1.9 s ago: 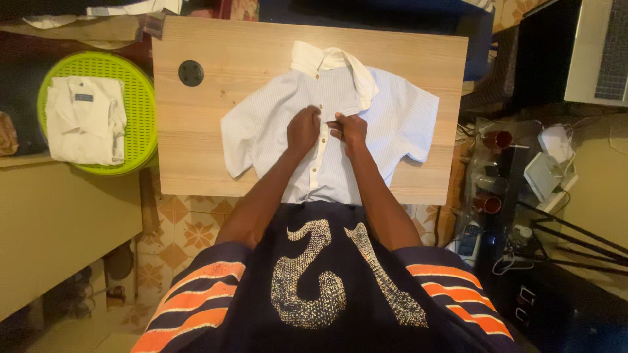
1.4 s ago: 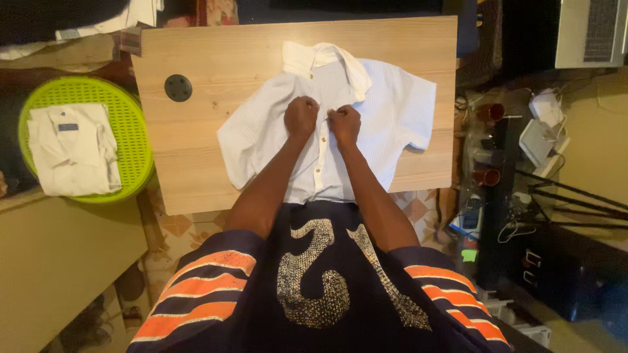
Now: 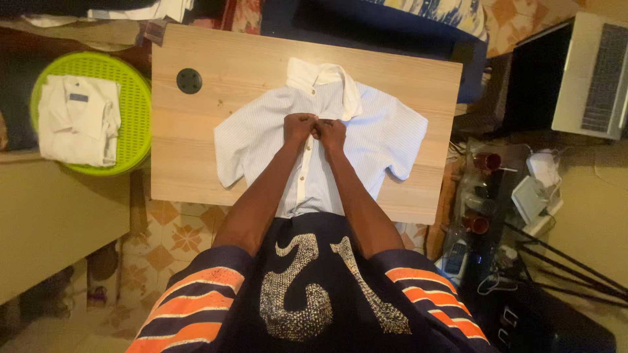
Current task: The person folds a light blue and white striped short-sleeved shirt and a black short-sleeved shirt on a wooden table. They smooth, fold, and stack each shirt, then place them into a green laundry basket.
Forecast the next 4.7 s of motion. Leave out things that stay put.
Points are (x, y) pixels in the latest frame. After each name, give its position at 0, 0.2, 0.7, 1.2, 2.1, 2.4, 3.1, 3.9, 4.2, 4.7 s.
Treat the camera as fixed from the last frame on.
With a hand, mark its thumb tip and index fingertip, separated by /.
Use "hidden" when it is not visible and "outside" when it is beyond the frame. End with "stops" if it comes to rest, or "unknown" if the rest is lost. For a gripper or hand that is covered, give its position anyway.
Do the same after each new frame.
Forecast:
light blue and white striped shirt: (316, 157) (314, 155) (315, 153) (320, 157) (313, 148) (306, 116) (313, 115) (316, 138) (317, 144) (308, 144)
left hand: (316, 119)/(318, 121) (311, 117)/(315, 118) (309, 115)/(312, 115) (311, 98)/(305, 92) (200, 116)/(189, 113) (185, 67)/(176, 57) (289, 209)/(276, 197) (295, 209)/(274, 194) (286, 202)/(269, 190) (218, 186)/(227, 182)
right hand: (318, 122)/(314, 126) (314, 119)/(311, 122) (316, 117)/(313, 119) (345, 114)/(342, 118) (417, 116)/(424, 116) (427, 77)/(429, 71) (331, 202)/(340, 197) (370, 197)/(377, 196) (379, 215)/(386, 196) (391, 209)/(396, 200)

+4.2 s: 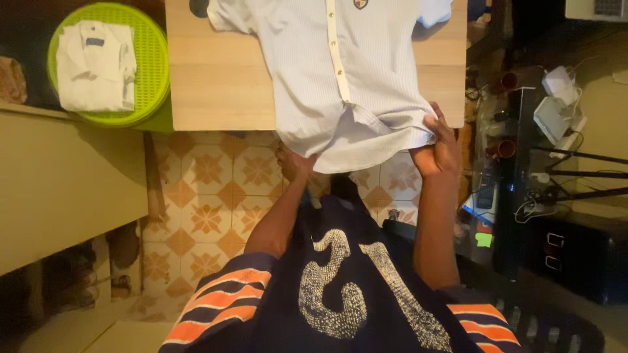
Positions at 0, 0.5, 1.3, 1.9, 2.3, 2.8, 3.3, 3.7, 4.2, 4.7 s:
light blue and white striped shirt: (343, 69) (334, 71) (320, 75) (317, 79) (319, 77) (326, 74) (325, 74) (322, 85) (332, 85) (324, 112)
left hand: (312, 147)/(293, 138) (242, 137)/(249, 135) (262, 158)/(270, 155) (257, 157)/(268, 153) (254, 157)/(265, 155) (255, 158)/(263, 155) (265, 162)/(270, 160) (261, 174)/(262, 167) (322, 202)/(324, 191) (264, 138)/(261, 139)
right hand: (427, 120)/(430, 102) (433, 122)/(438, 111) (320, 148)/(312, 150) (340, 117)/(330, 120) (326, 117)/(310, 114) (321, 179)/(322, 179) (325, 134)/(335, 131) (319, 187)/(326, 189) (296, 132)/(302, 106) (312, 176)/(314, 178)

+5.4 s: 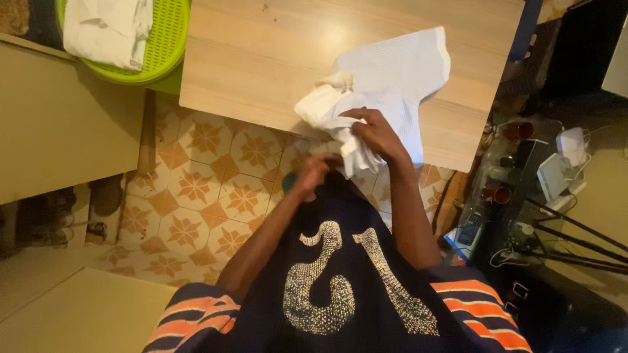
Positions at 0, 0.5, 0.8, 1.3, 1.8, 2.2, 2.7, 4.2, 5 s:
light blue and white striped shirt: (378, 113) (345, 167) (366, 154) (380, 125) (356, 65) (354, 65) (364, 58) (375, 57) (371, 74)
left hand: (328, 166)/(336, 156) (317, 111)/(331, 114) (258, 92)/(271, 81) (224, 56)/(246, 44) outside (372, 80)/(357, 36) (392, 54)/(369, 8) (286, 119)/(271, 123) (281, 133)/(280, 131)
right hand: (353, 129)/(340, 119) (395, 213)/(384, 199) (488, 198)/(487, 171) (539, 149)/(541, 137) (500, 4)/outside (389, 78)/(415, 56) (436, 42)/(477, 19) (423, 153)/(442, 154) (418, 173)/(422, 172)

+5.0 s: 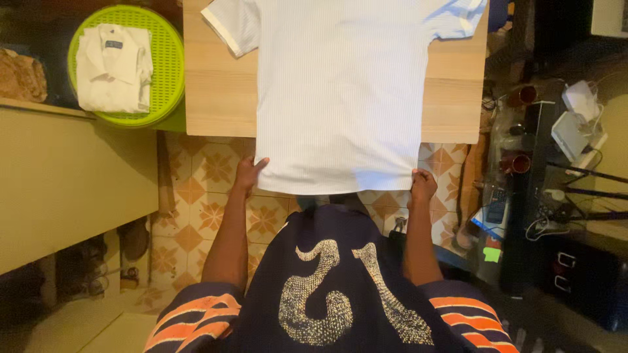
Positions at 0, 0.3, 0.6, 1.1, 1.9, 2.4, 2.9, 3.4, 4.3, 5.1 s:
light blue and white striped shirt: (341, 83) (340, 63) (341, 67) (335, 66) (345, 53) (346, 66) (351, 84) (351, 88) (354, 79) (367, 66)
left hand: (269, 159)/(268, 157) (268, 167)/(265, 164) (278, 166)/(273, 163) (295, 175)/(290, 173) (296, 184)/(294, 178) (306, 201)/(300, 200) (347, 214)/(340, 203) (344, 187)/(338, 190) (352, 176)/(348, 171) (326, 34)/(311, 13)
right hand: (414, 168)/(417, 166) (417, 156)/(416, 156) (358, 118)/(360, 119) (261, 54)/(260, 46) (241, 25)/(246, 27) outside (418, 36)/(404, 30) (398, 30)/(400, 24) (335, 105)/(329, 97) (351, 90)/(367, 85)

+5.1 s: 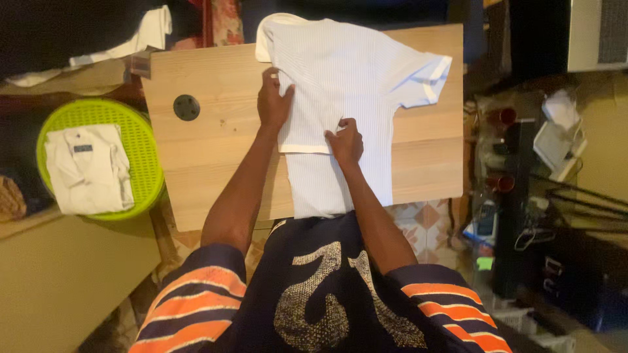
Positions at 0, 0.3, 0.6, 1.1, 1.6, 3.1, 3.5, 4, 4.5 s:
light blue and white striped shirt: (336, 113) (346, 117) (347, 124) (362, 131) (339, 136) (312, 145) (324, 149) (329, 131) (329, 127)
left hand: (292, 89)/(275, 73) (295, 79)/(281, 50) (297, 79)/(287, 43) (357, 133)/(353, 130) (384, 138)/(381, 123) (291, 107)/(295, 105) (301, 97)/(293, 78) (339, 156)/(340, 142) (360, 92)/(376, 83)
right hand: (326, 134)/(341, 127) (344, 136)/(353, 136) (338, 162)/(337, 163) (394, 188)/(410, 184) (359, 222)/(365, 215) (315, 254)/(319, 254) (320, 238)/(324, 239) (355, 160)/(348, 152) (329, 143)/(327, 141)

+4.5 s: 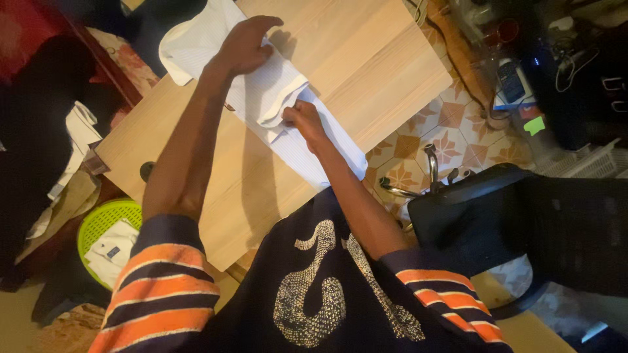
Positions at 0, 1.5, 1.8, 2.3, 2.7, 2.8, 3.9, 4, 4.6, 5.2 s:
light blue and white striped shirt: (275, 96) (279, 103) (282, 103) (280, 107) (282, 112) (289, 112) (319, 105) (319, 105) (312, 109) (314, 108)
left hand: (268, 45)/(278, 22) (241, 61)/(246, 48) (245, 46)/(253, 43) (271, 109)/(279, 88) (272, 115)/(281, 86) (272, 116)/(278, 85) (338, 135)/(302, 126) (338, 140)/(305, 126) (364, 121)/(345, 99) (398, 68)/(402, 47)
right hand: (282, 112)/(282, 111) (263, 129)/(253, 145) (272, 159)/(269, 167) (344, 156)/(348, 148) (347, 173)/(358, 163) (356, 177)/(362, 165) (363, 67)/(361, 57) (372, 84)/(371, 77) (430, 34)/(431, 35) (440, 57)/(442, 48)

